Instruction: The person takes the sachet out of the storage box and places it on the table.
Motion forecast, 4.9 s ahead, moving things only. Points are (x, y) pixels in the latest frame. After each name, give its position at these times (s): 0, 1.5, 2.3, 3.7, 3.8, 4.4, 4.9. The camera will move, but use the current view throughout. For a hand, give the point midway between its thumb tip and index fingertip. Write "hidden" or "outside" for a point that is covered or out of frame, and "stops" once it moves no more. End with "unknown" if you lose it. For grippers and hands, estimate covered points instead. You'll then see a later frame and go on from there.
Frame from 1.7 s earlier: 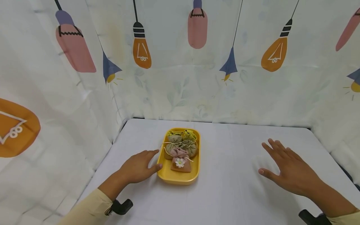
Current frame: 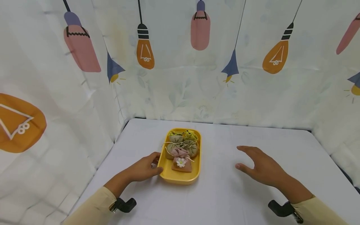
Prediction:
right hand: (233, 158) (210, 158) (202, 157) (188, 157) (187, 157) (182, 158) (181, 158)

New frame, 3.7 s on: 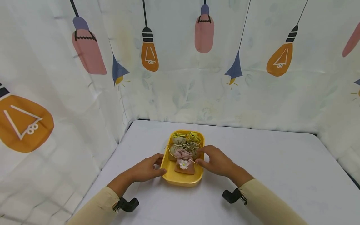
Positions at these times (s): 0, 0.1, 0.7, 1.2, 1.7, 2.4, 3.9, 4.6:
pink sachet with white flower: (184, 164) (184, 164) (184, 164) (184, 164) (187, 162) (194, 152) (230, 146) (244, 148)
right hand: (191, 159) (190, 159) (185, 159) (184, 160) (184, 157) (194, 147) (231, 137) (246, 138)

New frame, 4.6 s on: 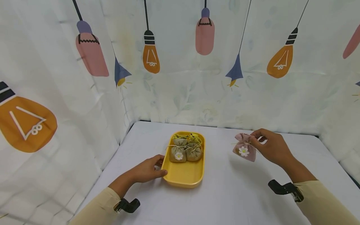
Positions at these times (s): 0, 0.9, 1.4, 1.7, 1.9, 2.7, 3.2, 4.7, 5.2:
pink sachet with white flower: (245, 149) (260, 149) (265, 150) (266, 151) (266, 152) (266, 157) stops
right hand: (247, 139) (265, 140) (269, 141) (270, 143) (270, 143) (255, 141) (244, 141) (220, 145) (214, 146)

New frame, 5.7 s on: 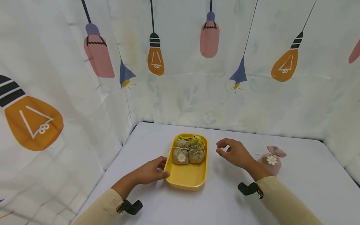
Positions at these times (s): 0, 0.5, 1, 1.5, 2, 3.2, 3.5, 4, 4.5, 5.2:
plain olive-beige sachet: (197, 155) (197, 155) (197, 155) (197, 155) (196, 155) (197, 153) (198, 151) (211, 146) (223, 146) (234, 144)
right hand: (212, 150) (206, 150) (202, 152) (197, 153) (195, 152) (196, 149) (199, 144) (207, 139) (222, 138) (236, 136)

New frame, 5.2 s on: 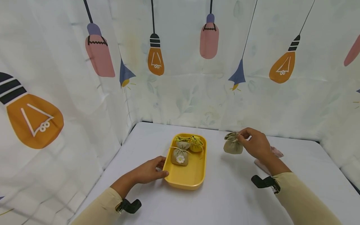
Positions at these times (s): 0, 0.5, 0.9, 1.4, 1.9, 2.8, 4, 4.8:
plain olive-beige sachet: (233, 144) (239, 146) (242, 147) (244, 149) (243, 154) stops
right hand: (235, 136) (241, 139) (244, 140) (247, 142) (245, 140) (224, 141) (201, 146) (194, 148)

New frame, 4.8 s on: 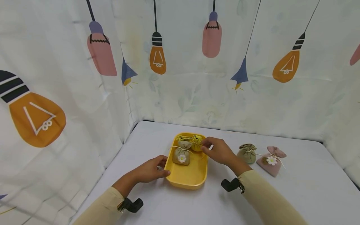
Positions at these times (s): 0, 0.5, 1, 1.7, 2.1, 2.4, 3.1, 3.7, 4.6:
beige sachet with white flower: (182, 154) (182, 154) (182, 154) (182, 154) (181, 156) (183, 157) (196, 152) (207, 150) (222, 145)
right hand: (196, 148) (192, 150) (190, 149) (185, 149) (183, 151) (183, 150) (196, 144) (205, 141) (222, 136)

